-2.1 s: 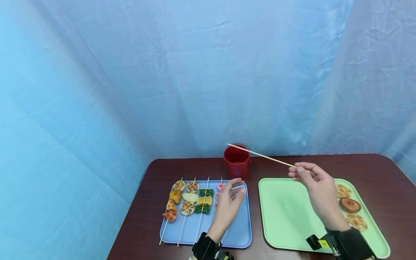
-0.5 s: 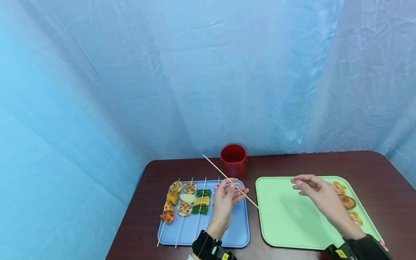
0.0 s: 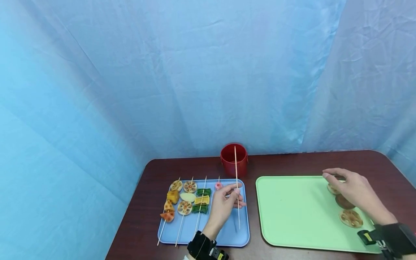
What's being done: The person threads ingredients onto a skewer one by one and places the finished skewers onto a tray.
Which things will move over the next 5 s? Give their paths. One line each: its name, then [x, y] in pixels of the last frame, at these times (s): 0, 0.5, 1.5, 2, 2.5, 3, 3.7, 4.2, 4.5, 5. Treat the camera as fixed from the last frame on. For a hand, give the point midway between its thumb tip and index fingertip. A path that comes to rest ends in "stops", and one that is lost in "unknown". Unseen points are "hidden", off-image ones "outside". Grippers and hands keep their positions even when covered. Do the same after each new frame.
wooden skewer: [237, 187] [237, 191] [237, 192] [238, 193] [244, 196] [250, 201] [253, 201] [254, 200] [254, 198] [256, 197]
lotus root slice: [333, 189] [333, 189] [332, 187] [320, 184] [299, 180] [291, 177] [281, 173] [276, 177] [271, 180] [263, 190]
left hand: [242, 187] [242, 191] [241, 193] [242, 194] [245, 199] [248, 204] [250, 206] [251, 204] [252, 203] [255, 202]
right hand: [323, 173] [332, 179] [328, 183] [318, 180] [301, 173] unknown

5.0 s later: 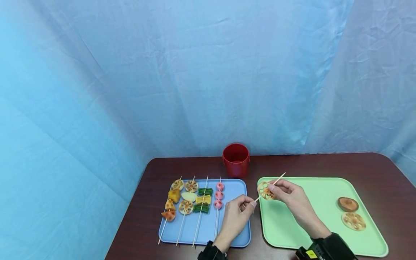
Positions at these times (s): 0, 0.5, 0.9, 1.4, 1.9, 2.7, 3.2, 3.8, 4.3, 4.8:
wooden skewer: [258, 198] [259, 197] [254, 196] [251, 195] [249, 196] [249, 196] [249, 196] [250, 197] [253, 200] [259, 203]
lotus root slice: [266, 191] [261, 195] [256, 194] [252, 193] [250, 194] [250, 194] [250, 194] [251, 195] [255, 198] [260, 202]
brown mushroom cap: [348, 204] [348, 204] [348, 204] [348, 204] [348, 204] [348, 204] [343, 196] [317, 185] [299, 185] [291, 181]
left hand: [257, 203] [257, 202] [253, 201] [249, 200] [247, 201] [247, 201] [247, 201] [249, 202] [252, 205] [256, 209]
right hand: [269, 184] [263, 190] [284, 184] [327, 183] [343, 194] [343, 201] [337, 191] [315, 181] [298, 180] [291, 174]

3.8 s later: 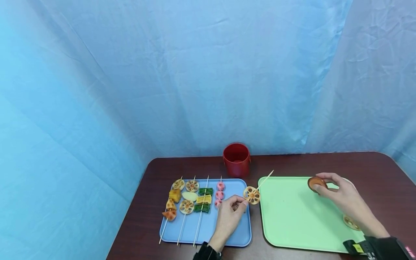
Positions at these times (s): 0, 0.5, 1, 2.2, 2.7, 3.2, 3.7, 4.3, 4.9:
wooden skewer: [250, 196] [254, 200] [259, 203] [259, 203] [260, 202] [261, 200] [260, 201] [260, 201] [254, 198]
lotus root slice: [252, 195] [255, 198] [260, 201] [260, 203] [261, 201] [262, 200] [261, 200] [261, 201] [254, 198]
brown mushroom cap: [317, 184] [299, 184] [291, 181] [284, 179] [279, 182] [271, 187] [270, 189] [271, 189] [264, 187]
left hand: [249, 202] [252, 205] [256, 209] [256, 210] [257, 208] [259, 207] [257, 208] [257, 208] [251, 206]
right hand: [316, 180] [299, 180] [291, 173] [286, 172] [281, 176] [272, 182] [271, 185] [273, 184] [314, 183]

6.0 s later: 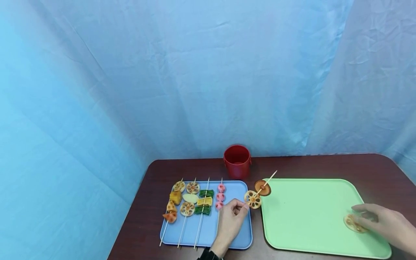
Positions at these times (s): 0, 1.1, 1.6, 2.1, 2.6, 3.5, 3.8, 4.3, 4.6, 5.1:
wooden skewer: [252, 200] [253, 200] [253, 200] [254, 201] [257, 202] [262, 206] stops
lotus root slice: [253, 199] [253, 200] [253, 200] [255, 201] [257, 201] [262, 205] [262, 205] [262, 205] [262, 204] [262, 201]
brown mushroom cap: [263, 188] [263, 188] [264, 189] [265, 190] [267, 190] [273, 195] stops
lotus root slice: [356, 223] [354, 222] [340, 203] [322, 191] [311, 178] [295, 174] [291, 176] [286, 182] stops
left hand: [249, 207] [249, 207] [250, 207] [251, 208] [254, 209] [258, 212] [258, 213] [258, 212] stops
right hand: [351, 213] [344, 215] [330, 198] [316, 185] [310, 171] [295, 167] [291, 168] [286, 173] [284, 175] [285, 178]

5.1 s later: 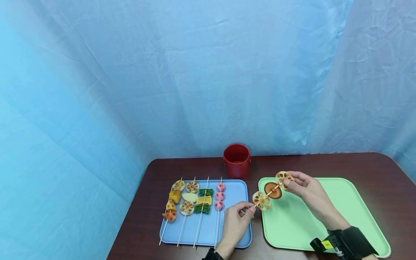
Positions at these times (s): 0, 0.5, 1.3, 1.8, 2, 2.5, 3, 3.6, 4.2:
wooden skewer: [261, 201] [260, 203] [257, 203] [253, 204] [251, 206] [241, 206] [236, 209] [236, 213] [235, 214]
lotus root slice: [261, 200] [260, 202] [258, 203] [253, 204] [252, 206] [241, 206] [236, 208] [236, 213] [235, 212]
brown mushroom cap: [273, 191] [271, 192] [268, 192] [264, 193] [262, 194] [247, 192] [240, 194] [238, 199] [235, 198]
lotus root slice: [284, 180] [281, 181] [278, 181] [274, 182] [271, 182] [254, 178] [243, 180] [241, 186] [235, 184]
left hand: [257, 208] [256, 210] [253, 210] [249, 210] [248, 212] [239, 215] [235, 219] [235, 223] [235, 224]
right hand: [285, 177] [283, 179] [279, 180] [275, 179] [272, 179] [274, 175] [283, 176] [284, 177] [285, 179]

